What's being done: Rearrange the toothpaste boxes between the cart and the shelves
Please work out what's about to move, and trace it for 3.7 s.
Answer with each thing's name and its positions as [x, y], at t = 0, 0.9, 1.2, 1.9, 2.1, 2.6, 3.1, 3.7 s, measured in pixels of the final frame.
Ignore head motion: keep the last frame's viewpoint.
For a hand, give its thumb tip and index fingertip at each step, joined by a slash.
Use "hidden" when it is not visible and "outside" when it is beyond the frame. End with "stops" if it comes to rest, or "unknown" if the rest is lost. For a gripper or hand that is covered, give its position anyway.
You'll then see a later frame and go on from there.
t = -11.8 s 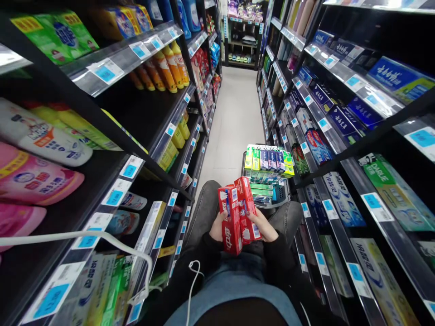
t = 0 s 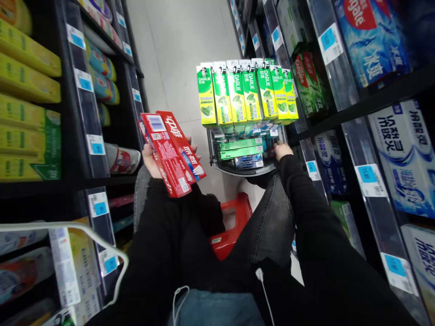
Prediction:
red toothpaste box: hidden [267, 147] [268, 146] [281, 156] [260, 150] [281, 158] [269, 145] [265, 148]
right hand: [279, 152]/[274, 147] [266, 157]/[274, 149] [267, 159]/[273, 153] [289, 165]/[293, 159] [277, 159]/[278, 152] [291, 167]/[296, 165] [268, 152]/[278, 151] [264, 162]/[271, 154]

